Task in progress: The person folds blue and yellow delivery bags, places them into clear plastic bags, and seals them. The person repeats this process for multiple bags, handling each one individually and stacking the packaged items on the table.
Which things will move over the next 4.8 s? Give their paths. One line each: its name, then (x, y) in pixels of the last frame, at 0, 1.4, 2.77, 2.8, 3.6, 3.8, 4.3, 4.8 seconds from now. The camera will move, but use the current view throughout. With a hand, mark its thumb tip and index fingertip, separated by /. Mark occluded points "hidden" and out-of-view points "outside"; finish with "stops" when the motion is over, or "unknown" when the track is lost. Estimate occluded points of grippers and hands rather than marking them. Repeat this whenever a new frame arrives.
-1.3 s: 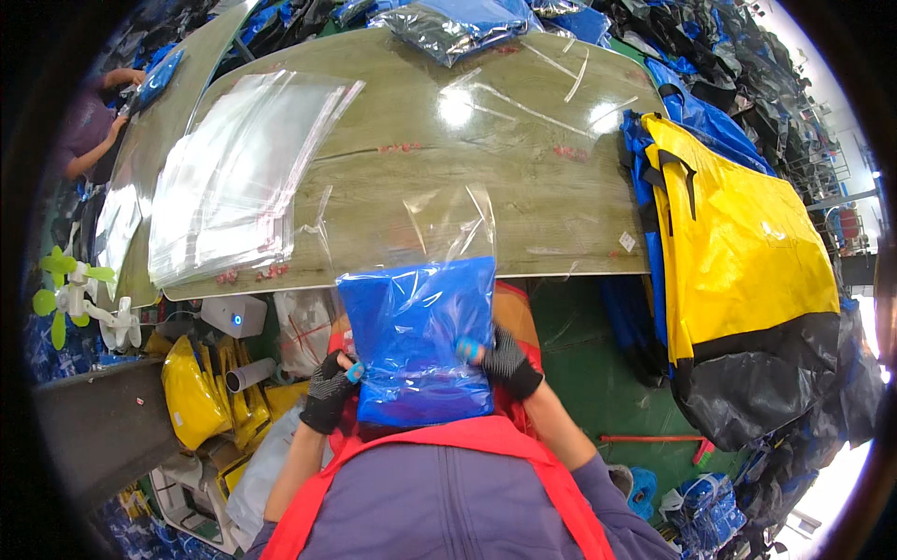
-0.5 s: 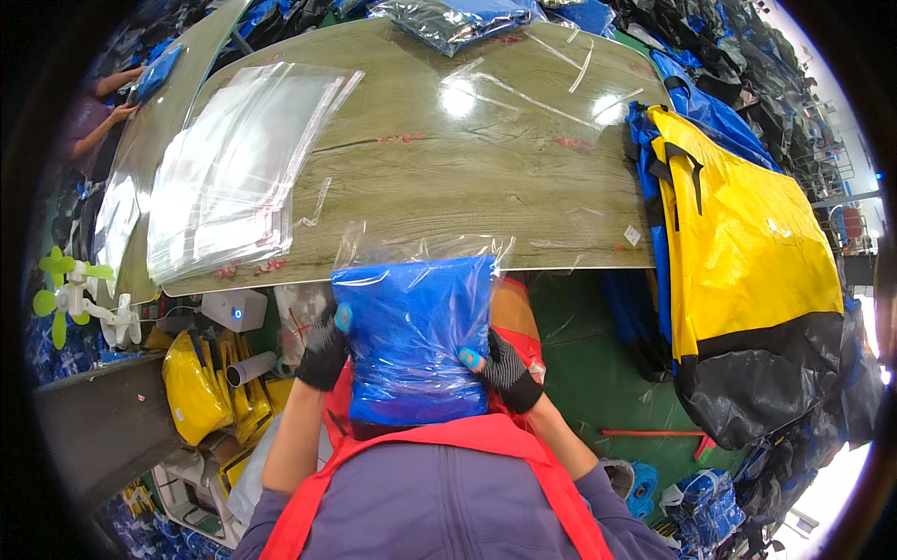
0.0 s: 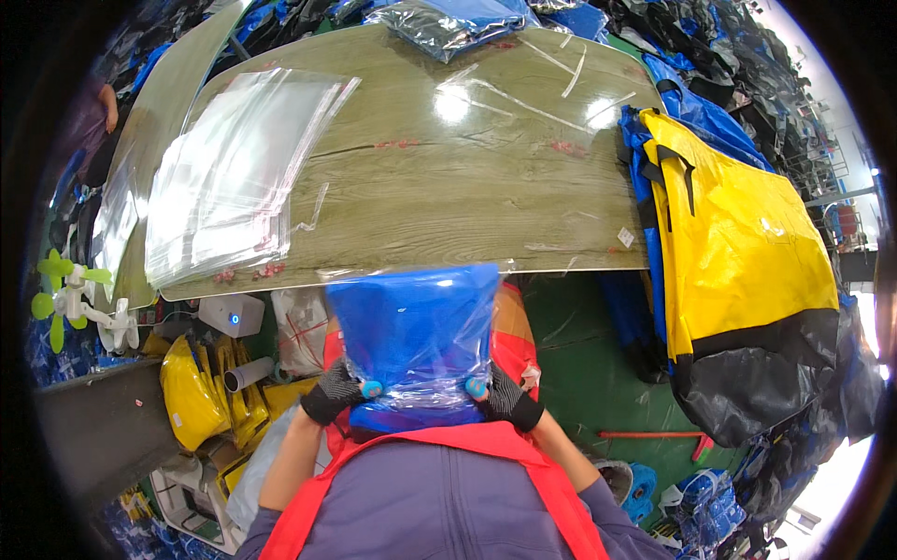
folded blue bag in clear plastic sleeve: (416, 346) (410, 329) (413, 317) (409, 298) (415, 302) (412, 305) (418, 307) (419, 306)
left hand: (378, 387)/(366, 339) (334, 289)/(341, 286) (322, 225)/(342, 236) (296, 224)/(318, 228) (326, 175)/(329, 174) (321, 167)/(330, 175) (322, 177)/(333, 165) (323, 182)/(340, 175)
right hand: (465, 369)/(461, 331) (473, 260)/(458, 244) (466, 220)/(459, 213) (481, 213)/(473, 200) (455, 171)/(462, 154) (418, 214)/(408, 185) (342, 173)/(328, 164) (350, 173)/(348, 160)

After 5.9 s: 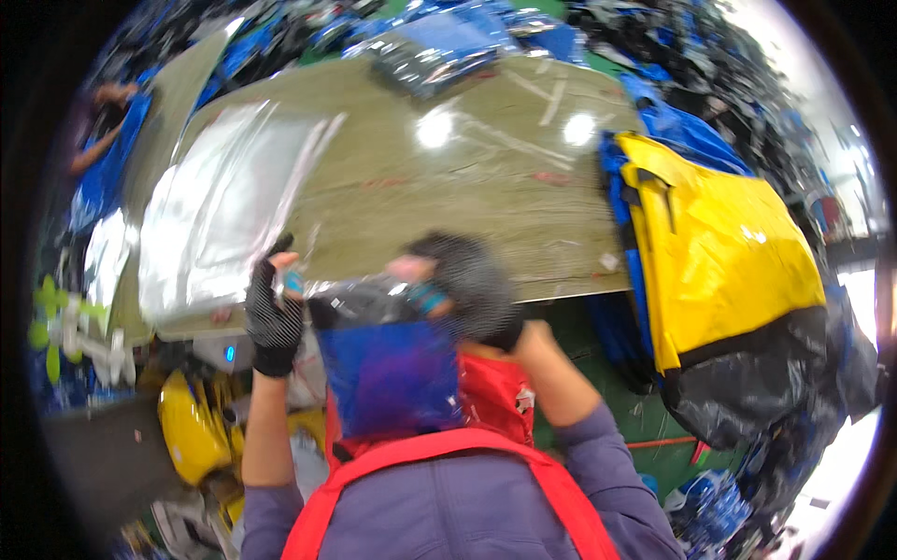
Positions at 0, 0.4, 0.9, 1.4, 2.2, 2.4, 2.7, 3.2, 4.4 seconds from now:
folded blue bag in clear plastic sleeve: (388, 361) (390, 306) (434, 130) (482, 0) stops
yellow and black delivery bag: (729, 280) (742, 288) (589, 265) (387, 248) (395, 258) (403, 258) (426, 262) (432, 276) (388, 290)
left hand: (294, 296)/(291, 265) (344, 252)/(347, 243) (362, 75)/(410, 95) (172, 221)/(156, 211) (454, 239)/(471, 219) (500, 254)/(505, 220) (538, 294)/(549, 241) (532, 308)/(547, 255) (206, 399)/(185, 387)
right hand: (439, 302)/(414, 271) (642, 225)/(656, 219) (397, 445)/(371, 435) (555, 248)/(605, 233) (599, 245)/(596, 249) (621, 250)/(631, 253) (604, 254)/(625, 241) (602, 373)/(593, 361) (542, 248)/(539, 205)

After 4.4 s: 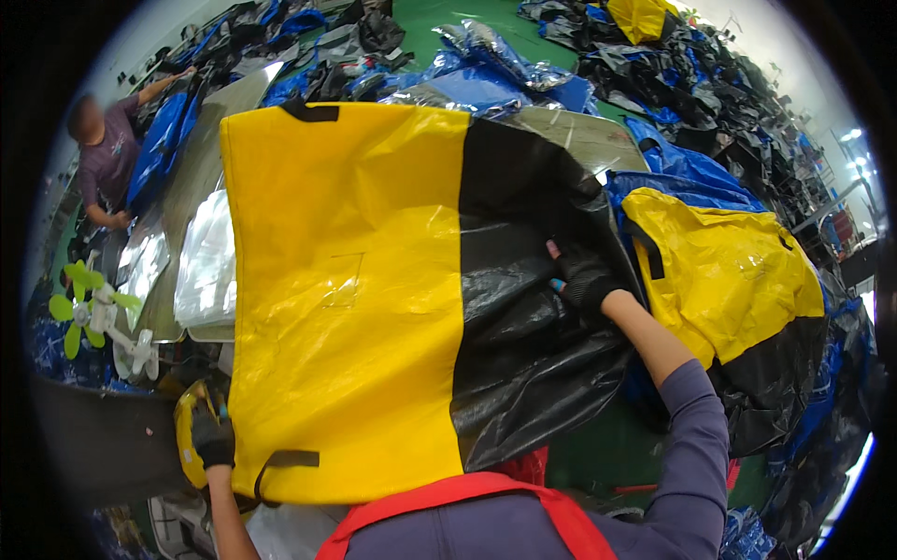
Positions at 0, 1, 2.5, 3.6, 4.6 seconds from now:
yellow and black delivery bag: (413, 301) (422, 315) (442, 254) (432, 252) (437, 318)
left hand: (228, 401)/(209, 386) (333, 244)/(339, 218) (494, 303)/(507, 276) (517, 244)/(517, 210) (282, 145)/(279, 113)
right hand: (555, 283)/(551, 243) (533, 285)/(517, 274) (645, 177)/(648, 178) (548, 185)/(536, 160) (552, 283)/(551, 268)

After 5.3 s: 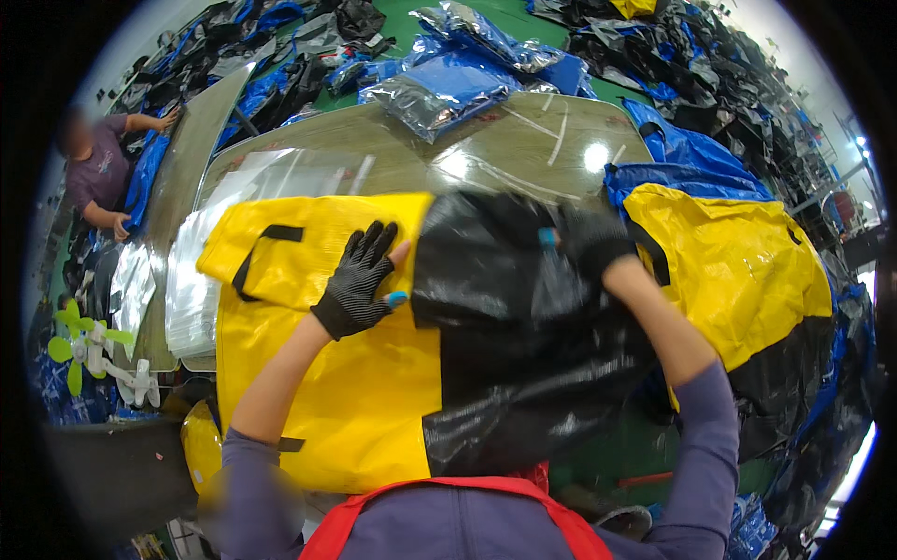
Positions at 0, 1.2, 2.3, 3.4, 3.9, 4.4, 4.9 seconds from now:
yellow and black delivery bag: (413, 336) (447, 307) (421, 288) (440, 295) (430, 306) (417, 295) (431, 304)
left hand: (397, 289)/(394, 236) (561, 332)/(580, 300) (234, 321)/(214, 295) (460, 306)/(490, 275) (359, 331)/(367, 301) (245, 337)/(236, 331) (452, 321)/(451, 272)
right hand: (553, 233)/(561, 203) (619, 359)/(617, 352) (559, 283)/(579, 278) (560, 321)/(561, 299) (526, 235)/(535, 234) (529, 229)/(546, 226) (535, 248)/(542, 236)

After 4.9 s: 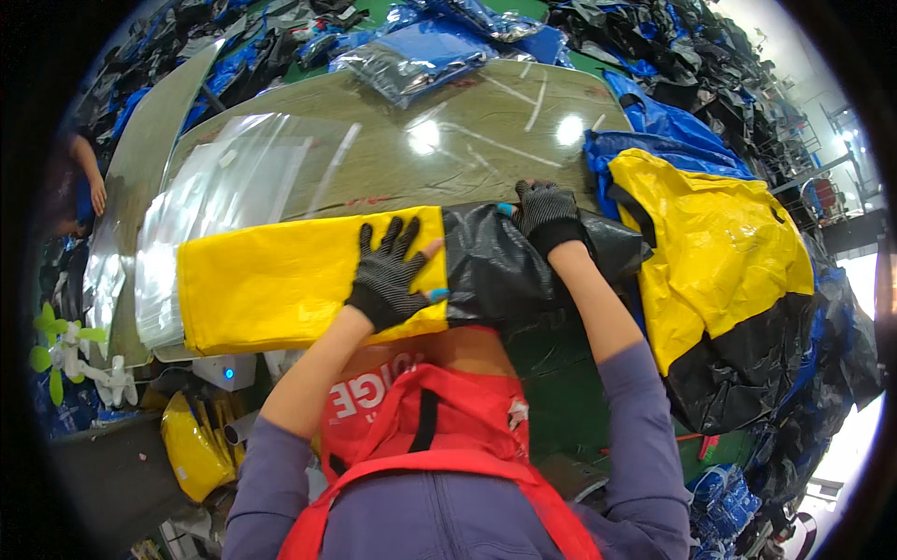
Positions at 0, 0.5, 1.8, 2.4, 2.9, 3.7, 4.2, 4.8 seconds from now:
yellow and black delivery bag: (406, 273) (424, 268) (339, 293) (329, 301) (409, 270) (467, 243) (503, 281) (504, 308)
clear plastic bag: hidden hidden hidden hidden hidden hidden (329, 232) (357, 237)
left hand: (429, 290)/(426, 238) (490, 297)/(484, 236) (223, 324)/(190, 311) (224, 298)/(236, 275) (458, 252)/(475, 215) (405, 264)/(395, 255) (394, 299)/(391, 268) (370, 265)/(364, 257)
right hand: (513, 213)/(520, 201) (614, 263)/(628, 243) (319, 293)/(321, 248) (352, 348)/(345, 321) (369, 357)/(363, 334) (515, 269)/(514, 252) (553, 303)/(550, 285) (556, 310)/(552, 288)

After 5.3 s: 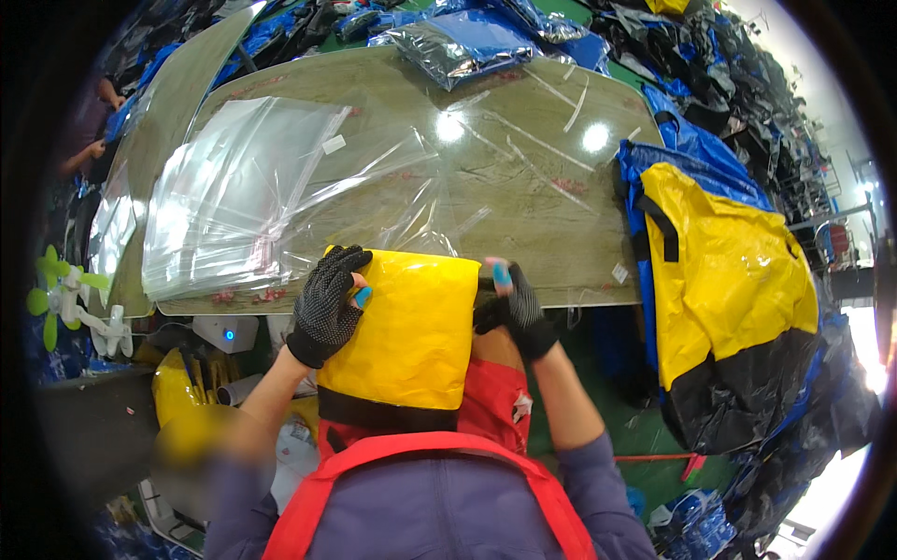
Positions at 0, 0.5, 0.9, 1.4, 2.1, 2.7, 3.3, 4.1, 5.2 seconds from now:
yellow and black delivery bag: (399, 336) (402, 343) (386, 356) (392, 372) (437, 378) (443, 363) (421, 354) (420, 377) (422, 378)
clear plastic bag: (371, 210) (391, 205) (410, 214) (411, 240) (454, 251) (441, 246) (417, 260) (421, 342) (422, 374)
left hand: (363, 290)/(364, 278) (351, 308)/(359, 285) (325, 292)/(323, 276) (357, 358)/(339, 324) (379, 411)/(378, 376) (354, 360)/(359, 356) (384, 404)/(379, 366) (366, 387)/(363, 356) (370, 411)/(366, 372)
right hand: (472, 284)/(474, 271) (478, 285)/(468, 291) (460, 335)/(464, 339) (433, 374)/(445, 330) (476, 408)/(471, 385) (490, 377)/(491, 360) (468, 406)/(468, 382) (470, 387)/(464, 356) (455, 411)/(450, 377)

